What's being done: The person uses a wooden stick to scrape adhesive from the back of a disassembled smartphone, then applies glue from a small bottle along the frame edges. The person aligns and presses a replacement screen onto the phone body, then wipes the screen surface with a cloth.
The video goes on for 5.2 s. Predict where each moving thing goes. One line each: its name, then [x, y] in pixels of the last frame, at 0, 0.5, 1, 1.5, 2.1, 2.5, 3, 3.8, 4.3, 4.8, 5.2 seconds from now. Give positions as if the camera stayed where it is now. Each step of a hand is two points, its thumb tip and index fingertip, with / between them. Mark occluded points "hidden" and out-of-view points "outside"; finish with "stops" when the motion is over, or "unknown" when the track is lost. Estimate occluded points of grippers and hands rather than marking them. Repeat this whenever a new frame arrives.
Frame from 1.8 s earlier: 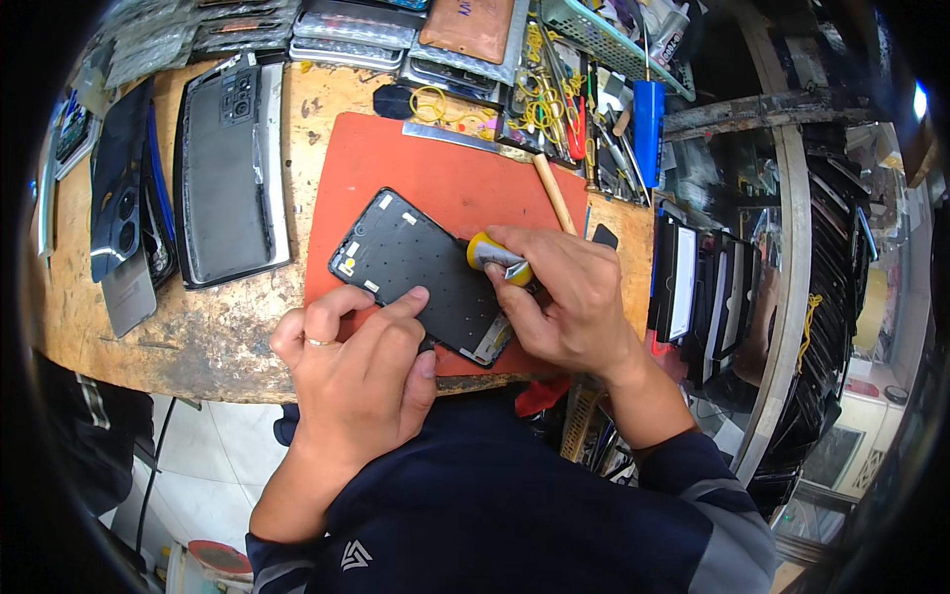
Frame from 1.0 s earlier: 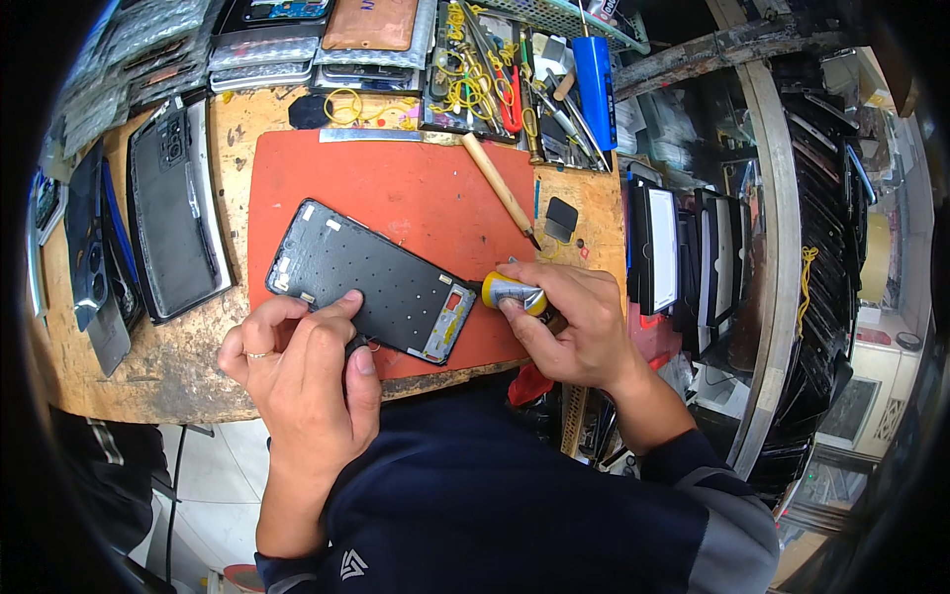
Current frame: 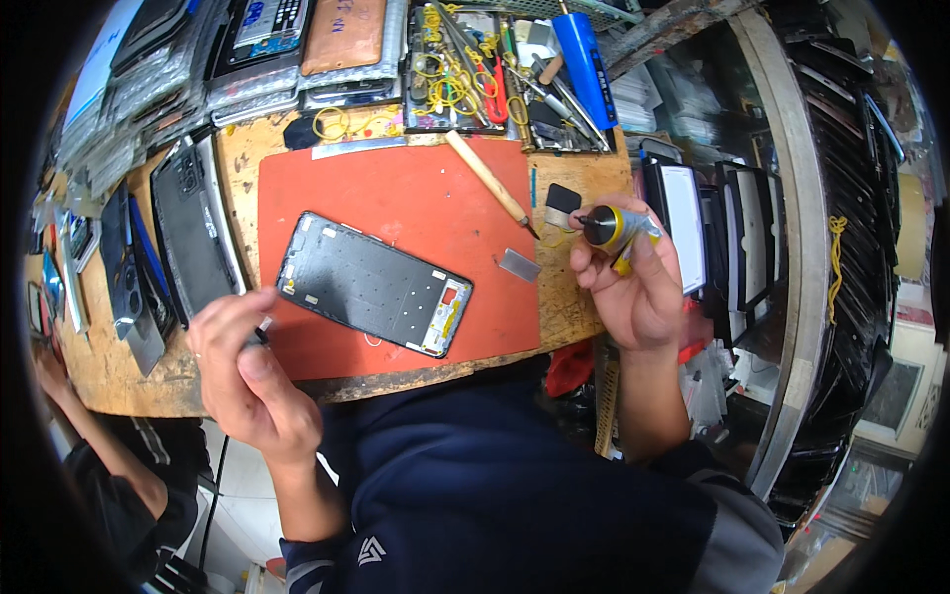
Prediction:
yellow and silver glue tube: [620, 229] [457, 266] [389, 223] [336, 236] [379, 295] [429, 314] [527, 193] [361, 229] [476, 216] [455, 161] [456, 181]
small black glue cap: [257, 336] [200, 360] [211, 359] [215, 356] [214, 355] [208, 355] [196, 333] [179, 319] [195, 284] [305, 227] [307, 228]
left hand: [255, 341]/[263, 312] [202, 354]/[191, 336] [214, 351]/[207, 336] [223, 347]/[213, 335] [219, 346]/[209, 331] [204, 356]/[213, 343] [198, 338]/[185, 313] [157, 342]/[176, 311] [190, 303]/[174, 280] [291, 245]/[292, 201] [294, 251]/[300, 204]
right hand: [645, 232]/[596, 192] [452, 276]/[450, 249] [377, 239]/[384, 211] [330, 252]/[336, 223] [371, 309]/[385, 283] [419, 326]/[433, 306] [503, 201]/[493, 183] [341, 254]/[360, 232] [448, 226]/[454, 209] [435, 167]/[390, 136] [431, 189]/[408, 143]

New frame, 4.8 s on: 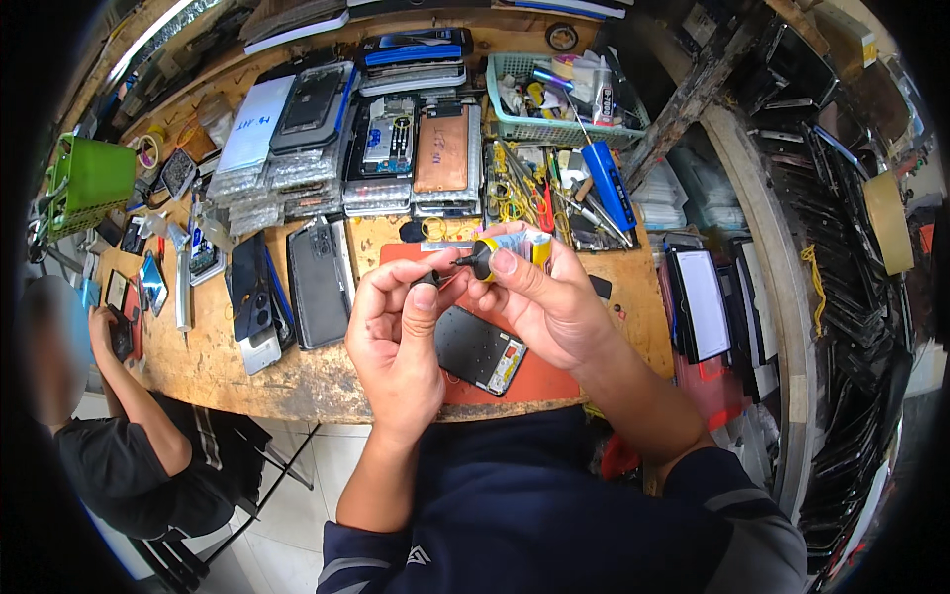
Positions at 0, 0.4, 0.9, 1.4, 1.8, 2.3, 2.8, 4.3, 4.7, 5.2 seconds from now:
yellow and silver glue tube: [512, 252] [513, 264] [512, 267] [509, 291] [503, 289] [508, 267] hidden hidden hidden hidden
small black glue cap: [430, 279] [430, 281] [433, 286] [455, 307] [452, 304] [472, 289] hidden hidden hidden hidden
wooden-handled scraper: hidden hidden hidden hidden hidden hidden [530, 256] [573, 219] stops
wooden-handled flat chisel: hidden hidden hidden hidden hidden hidden hidden [540, 255] [544, 286] [533, 339]
left hand: [423, 285]/[422, 266] [423, 290]/[426, 269] [429, 292]/[429, 275] [442, 294]/[443, 317] [445, 306]/[443, 296] [407, 319]/[402, 310] [330, 368]/[339, 388] [452, 315]/[452, 308] [445, 350]/[439, 359] [444, 422]/[454, 359]
right hand: [501, 254]/[477, 238] [498, 267]/[487, 242] [502, 274]/[489, 246] [471, 321]/[480, 278] [480, 299]/[474, 280] [482, 279]/[485, 262] [528, 265]/[546, 261] [594, 218]/[575, 206] [544, 291]/[536, 277] [526, 353]/[518, 333]

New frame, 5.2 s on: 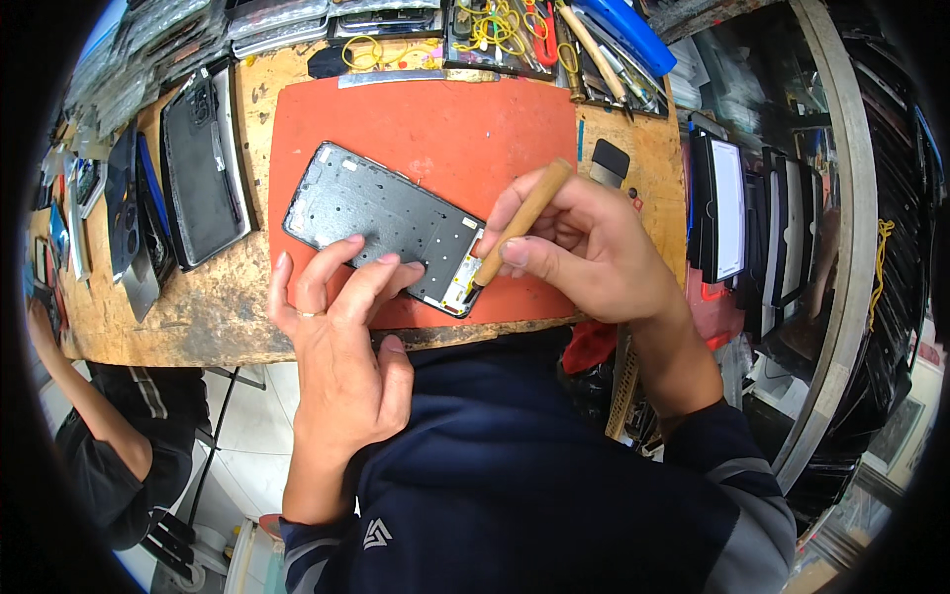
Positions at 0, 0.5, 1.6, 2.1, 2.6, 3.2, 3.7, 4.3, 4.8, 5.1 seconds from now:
wooden-handled flat chisel: [517, 229] [508, 232] [542, 342] [656, 281] [562, 140] [615, 277] [550, 292] [554, 314] [540, 357] [532, 386]
left hand: [382, 347]/[389, 259] [378, 348]/[386, 250] [367, 340]/[385, 249] [366, 334]/[384, 246] [375, 326]/[392, 239] [374, 337]/[396, 243] stops
right hand: [505, 250]/[493, 217] [492, 258]/[482, 233] [538, 346]/[545, 327] [677, 291]/[681, 267] [543, 143]/[540, 108] [604, 282]/[607, 251] [538, 300]/[534, 287] [548, 321]/[553, 313] [532, 365]/[543, 356] [528, 398]/[546, 387]

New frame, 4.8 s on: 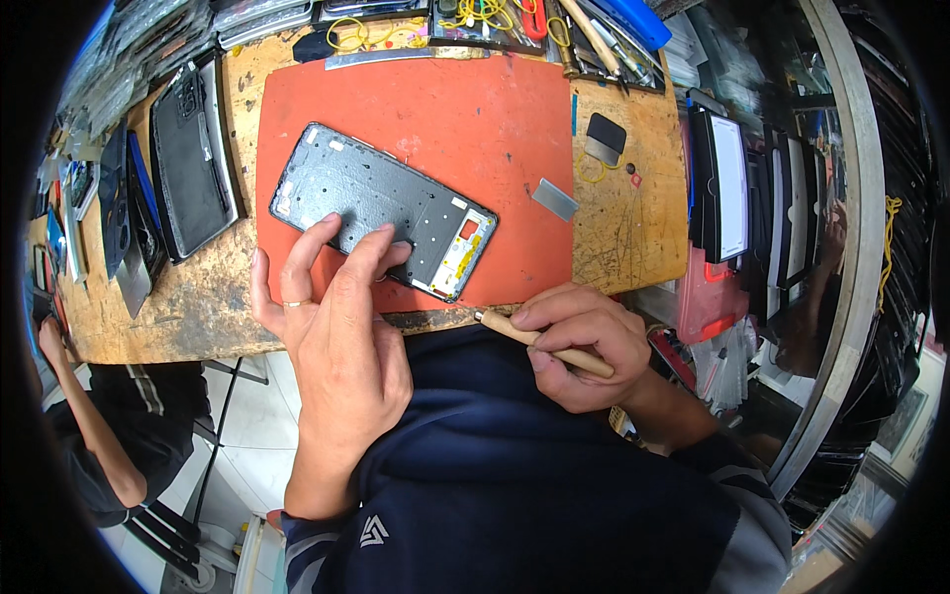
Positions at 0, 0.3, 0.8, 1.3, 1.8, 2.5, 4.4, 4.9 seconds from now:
wooden-handled flat chisel: [537, 340] [529, 370] [573, 126] [610, 214] [582, 264] [609, 238] [598, 224] [595, 238]
right hand: [529, 348]/[540, 339] [526, 383]/[543, 371] [571, 142]/[568, 118] [593, 211]/[592, 183] [537, 248]/[554, 234] [561, 220]/[577, 208] [555, 222]/[570, 219] [553, 231]/[567, 231]

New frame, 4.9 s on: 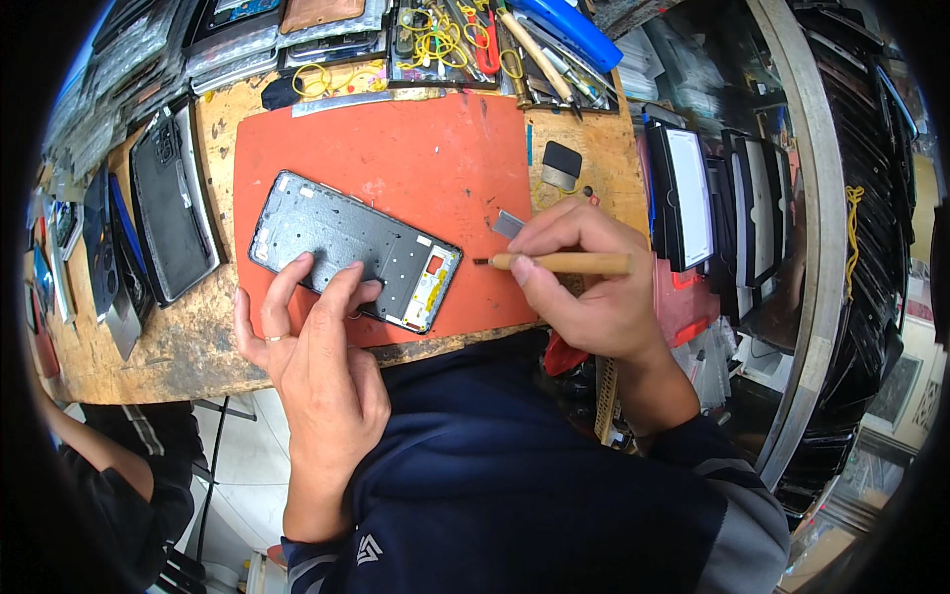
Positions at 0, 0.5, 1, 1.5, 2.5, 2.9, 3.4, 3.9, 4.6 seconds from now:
wooden-handled flat chisel: [555, 263] [477, 242] [537, 233] [521, 278] [495, 288] [507, 341] [569, 220] [496, 209] [464, 106]
right hand: [515, 260]/[527, 259] [459, 249]/[478, 244] [513, 234]/[528, 225] [531, 269]/[507, 270] [495, 281]/[479, 281] [509, 334]/[501, 325] [617, 205]/[598, 181] [549, 198]/[543, 180] [526, 70]/[520, 87]

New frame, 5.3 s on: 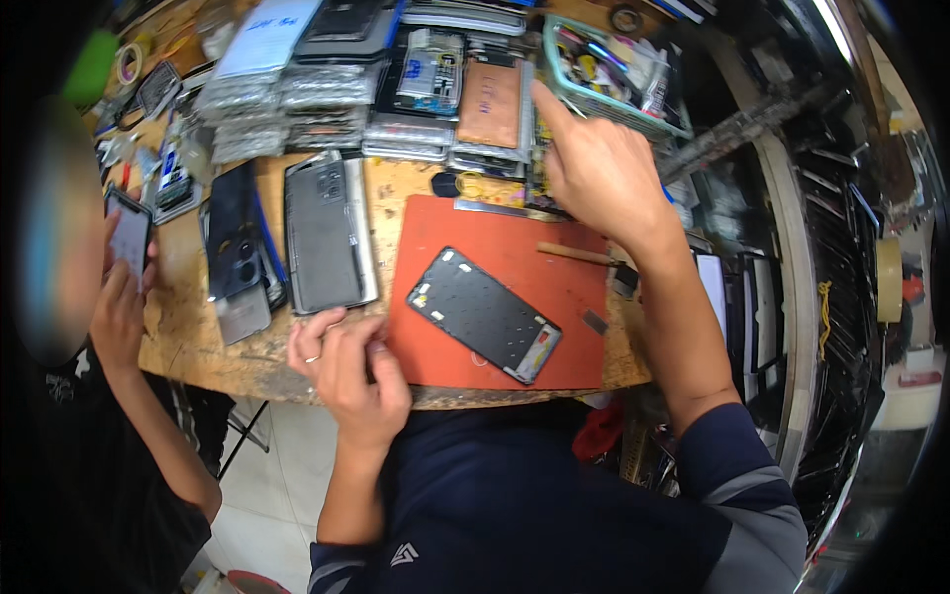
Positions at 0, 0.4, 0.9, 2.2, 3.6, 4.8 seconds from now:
replacement phone screen with copper backing: [491, 101] [491, 101] [491, 101] [491, 95] [466, 141] [474, 188]
left hand: [377, 353]/[382, 327] [345, 348]/[337, 322] [330, 302]/[334, 282] [479, 102]/[478, 97] [483, 164]/[476, 176] [371, 110]/[408, 94]
right hand: [561, 156]/[549, 107] [497, 366]/[522, 275] [488, 360]/[509, 278] [575, 134]/[563, 140] [584, 166]/[575, 168] [542, 210]/[531, 204]

